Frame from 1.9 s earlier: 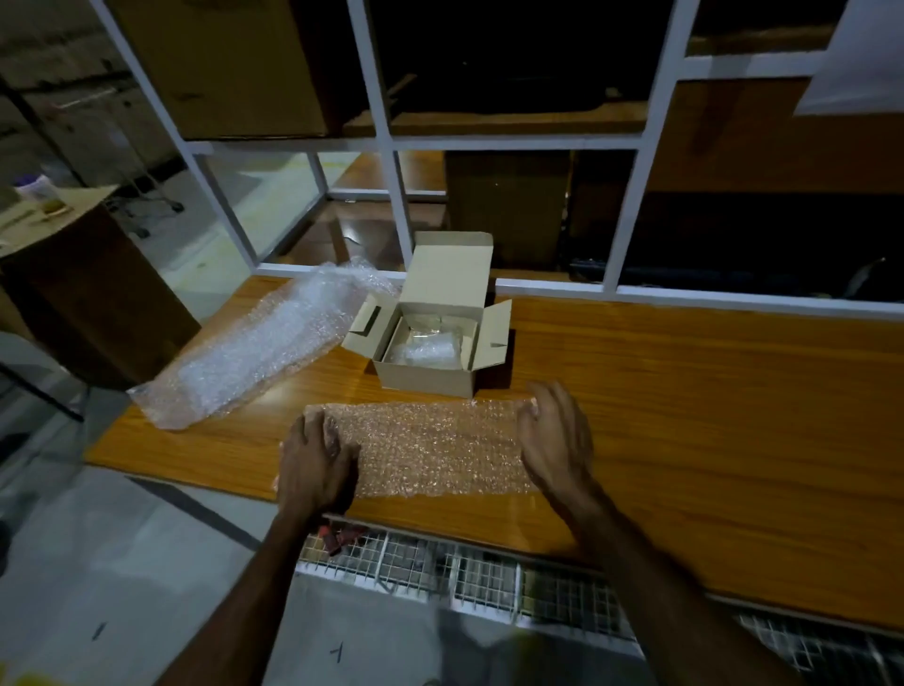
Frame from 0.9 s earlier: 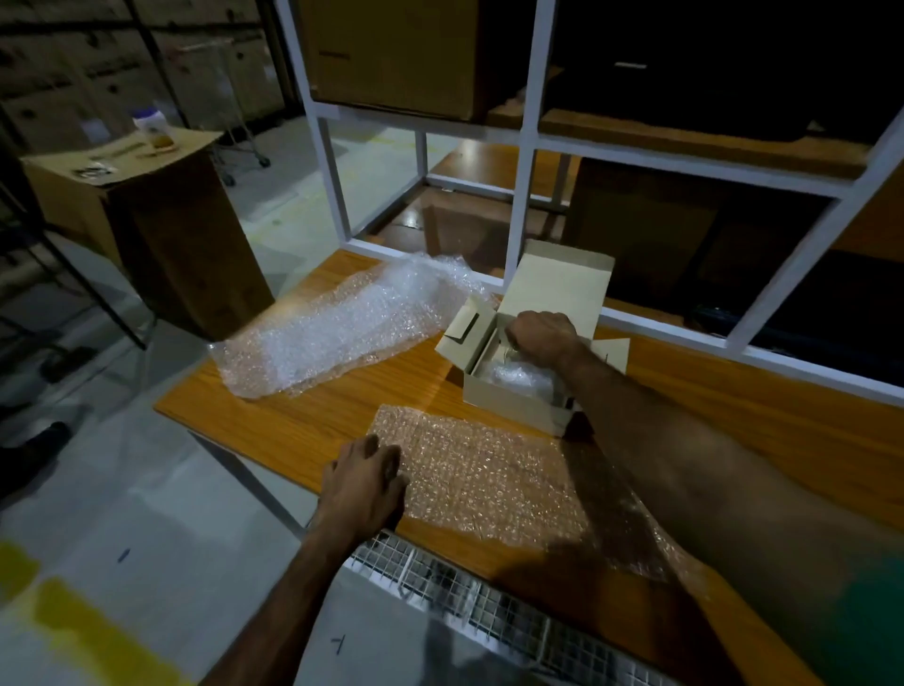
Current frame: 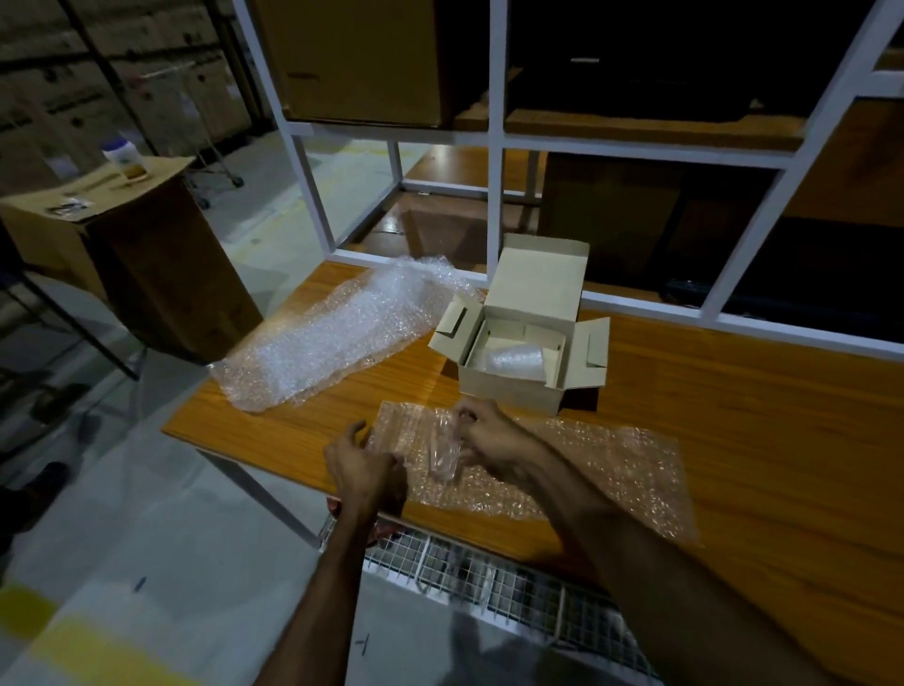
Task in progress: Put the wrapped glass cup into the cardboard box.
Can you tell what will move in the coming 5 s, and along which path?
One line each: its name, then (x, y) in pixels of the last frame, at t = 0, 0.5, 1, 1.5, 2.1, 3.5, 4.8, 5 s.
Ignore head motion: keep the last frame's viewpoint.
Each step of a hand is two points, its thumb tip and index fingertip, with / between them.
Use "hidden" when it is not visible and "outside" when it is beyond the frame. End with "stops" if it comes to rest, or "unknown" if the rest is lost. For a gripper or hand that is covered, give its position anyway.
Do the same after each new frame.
clear glass cup: (446, 447) (428, 452) (419, 452) (420, 453) (445, 440) (531, 453) (522, 429) (519, 427)
bubble wrap sheet: (525, 464) (531, 464) (537, 464) (544, 470) (556, 469) (599, 484) (588, 444) (582, 442)
left hand: (390, 467)/(366, 423) (383, 461)/(367, 438) (393, 452)/(387, 440) (408, 458)/(406, 435) (459, 457)/(436, 449) (523, 481)/(519, 467) (533, 468)/(507, 445) (530, 456)/(511, 441)
right hand: (454, 421)/(447, 427) (433, 437)/(423, 437) (410, 418)/(420, 436) (410, 422)/(420, 434) (486, 454)/(472, 452) (565, 510)/(554, 496) (639, 435)/(642, 426) (634, 418)/(621, 406)

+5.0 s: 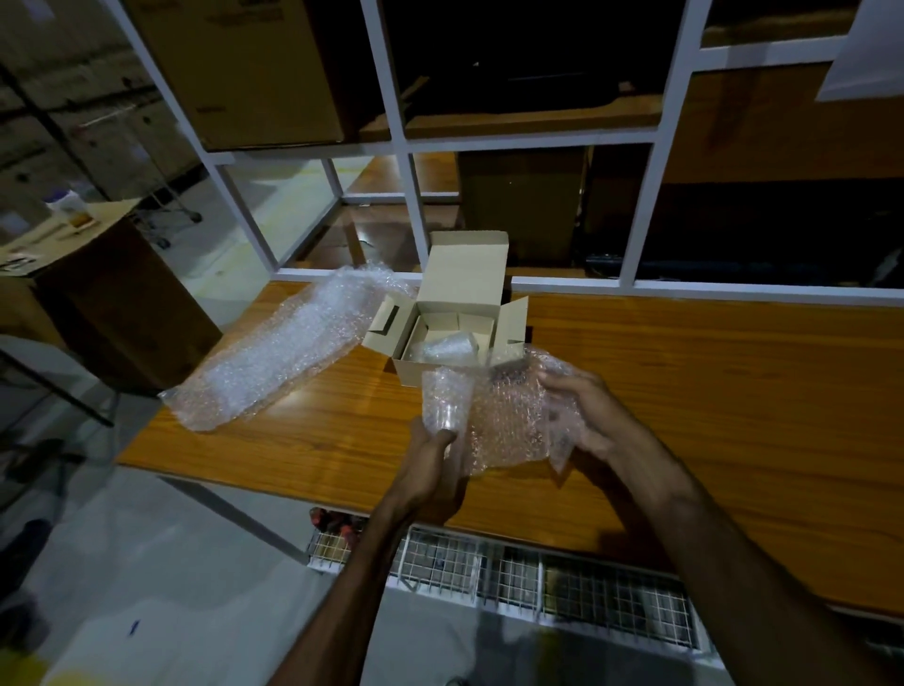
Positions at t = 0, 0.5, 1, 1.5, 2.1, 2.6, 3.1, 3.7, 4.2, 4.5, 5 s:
clear glass cup: (445, 406) (449, 398) (456, 393) (462, 405) (470, 406) (468, 414) (466, 411) (467, 414) (465, 405) (467, 412) (467, 413)
bubble wrap sheet: (499, 410) (480, 388) (459, 382) (462, 401) (469, 402) (468, 417) (466, 414) (467, 417) (465, 408) (467, 417) (467, 418)
left hand: (453, 430)/(441, 421) (461, 438)/(435, 411) (468, 427)/(442, 404) (470, 427)/(453, 399) (472, 425)/(460, 408) (467, 427)/(463, 411) (464, 418)/(456, 397) (465, 419)/(454, 372) (461, 418)/(455, 371) (469, 410)/(453, 365) (474, 418)/(456, 362)
right hand: (535, 381)/(529, 373) (526, 356)/(504, 346) (489, 350)/(470, 343) (459, 393)/(464, 371) (470, 387)/(474, 384) (463, 406)/(469, 365) (463, 389)/(472, 374) (458, 387)/(467, 374) (451, 401)/(469, 353) (459, 388)/(467, 360) (457, 380)/(461, 351)

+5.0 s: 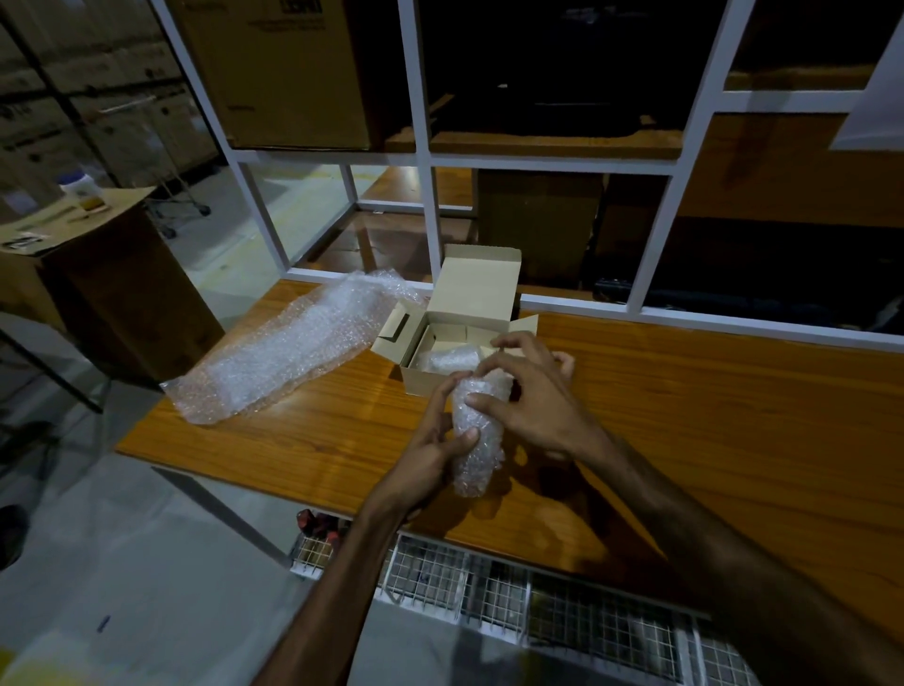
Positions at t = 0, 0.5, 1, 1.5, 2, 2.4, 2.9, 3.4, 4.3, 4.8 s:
clear glass cup: (477, 427) (479, 428) (483, 422) (500, 393) (503, 389) (496, 389) (477, 387) (449, 373) (455, 329) (451, 295)
bubble wrap sheet: (477, 431) (479, 434) (483, 425) (500, 393) (503, 389) (496, 389) (477, 387) (449, 373) (455, 329) (451, 295)
left hand: (484, 432)/(470, 375) (482, 436)/(471, 376) (479, 414)/(463, 373) (489, 419)/(473, 394) (480, 402)/(477, 393) (461, 391)/(467, 396) (441, 377)/(442, 381) (449, 380)/(425, 352) (471, 347)/(456, 315) (467, 300)/(442, 249)
right hand: (470, 393)/(475, 365) (464, 423)/(476, 388) (482, 395)/(480, 396) (520, 369)/(511, 378) (504, 367)/(504, 388) (502, 364)/(500, 385) (486, 367)/(484, 371) (454, 360)/(453, 367) (453, 325)/(455, 301) (456, 272)/(457, 287)

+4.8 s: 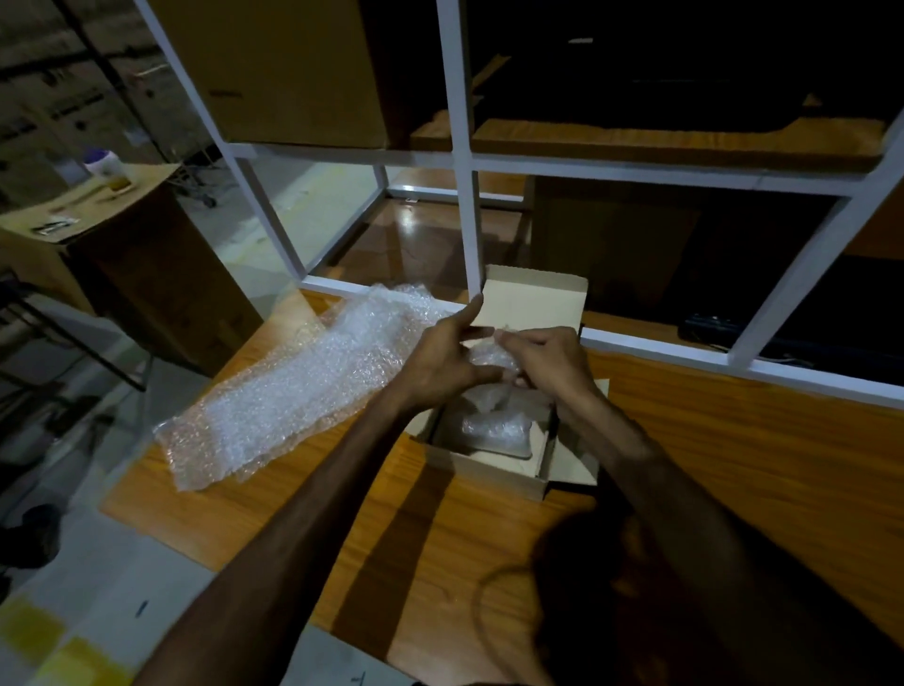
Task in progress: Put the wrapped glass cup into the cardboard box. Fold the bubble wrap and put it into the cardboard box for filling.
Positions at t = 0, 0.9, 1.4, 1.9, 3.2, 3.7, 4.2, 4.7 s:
clear glass cup: (490, 364) (497, 388) (499, 396) (497, 406) stops
bubble wrap sheet: (490, 364) (497, 388) (499, 396) (497, 406) stops
left hand: (513, 375)/(482, 294) (484, 400)/(481, 356) (483, 404)/(487, 362) (483, 407)/(488, 372) (461, 427)/(478, 375) (447, 400)/(450, 376) (395, 496)/(401, 478) (267, 485)/(272, 473)
right hand: (499, 330)/(500, 348) (524, 385)/(524, 388) (536, 403)/(523, 387) (512, 438)/(520, 415) (508, 452)/(512, 382) (541, 403)/(540, 380) (484, 475)/(476, 470) (361, 488)/(355, 485)

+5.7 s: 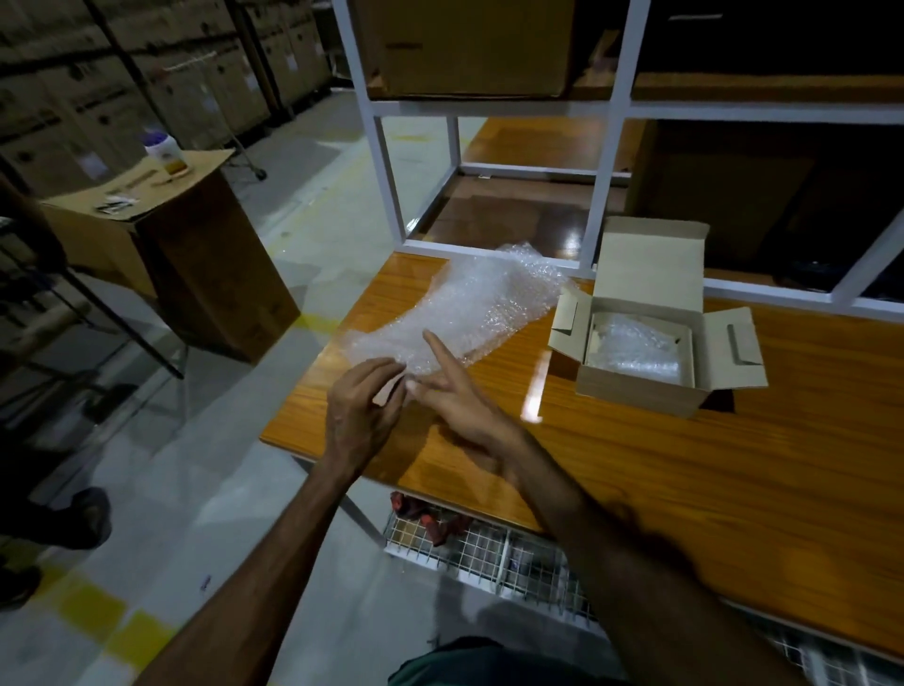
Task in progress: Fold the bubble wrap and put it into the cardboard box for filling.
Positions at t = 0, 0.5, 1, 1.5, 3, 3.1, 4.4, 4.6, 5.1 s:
bubble wrap sheet: (449, 317) (436, 331) (498, 374) (582, 442) (613, 460) (614, 461) (673, 477) (677, 474) (716, 495)
left hand: (402, 378)/(399, 366) (359, 428)/(381, 418) (350, 410)/(372, 403) (464, 487)/(464, 464) (534, 437)/(500, 392) (533, 437)/(499, 392) (662, 438)/(673, 440) (784, 478)/(801, 487) (791, 506)/(789, 515)
right hand: (406, 380)/(426, 329) (452, 325)/(469, 309) (551, 389)/(605, 347) (703, 498)/(748, 458) (722, 477)/(747, 442) (736, 483)/(761, 449) (792, 522)/(777, 489) (840, 516)/(818, 490) (850, 521)/(852, 485)

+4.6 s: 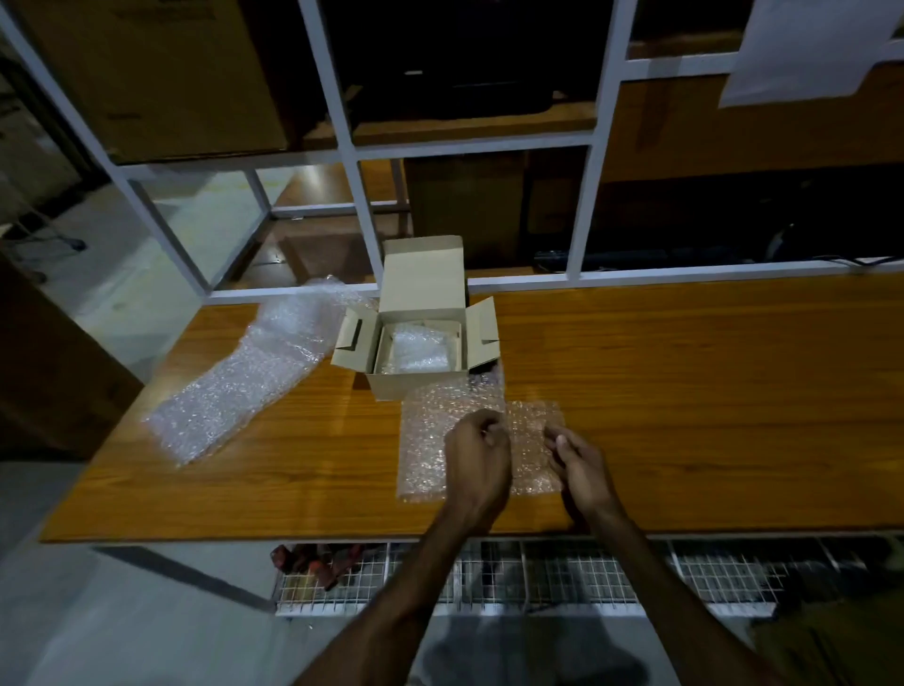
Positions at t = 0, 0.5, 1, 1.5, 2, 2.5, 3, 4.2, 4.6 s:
bubble wrap sheet: (459, 446) (497, 453) (494, 449) (496, 449) (496, 449) (507, 453) (530, 451) (528, 458) (534, 455)
left hand: (499, 425)/(512, 428) (517, 445)/(522, 453) (487, 456)/(478, 435) (477, 457)/(461, 420) (466, 455)/(429, 422) (438, 473)/(432, 469) (551, 449)/(547, 462) (539, 487)/(495, 440) (525, 492)/(498, 472)
right hand: (558, 442)/(545, 426) (570, 443)/(568, 415) (552, 419)/(544, 407) (500, 439)/(509, 406) (545, 434)/(549, 403) (559, 446)/(559, 429) (572, 446)/(566, 440) (543, 440)/(539, 407) (545, 447)/(554, 432)

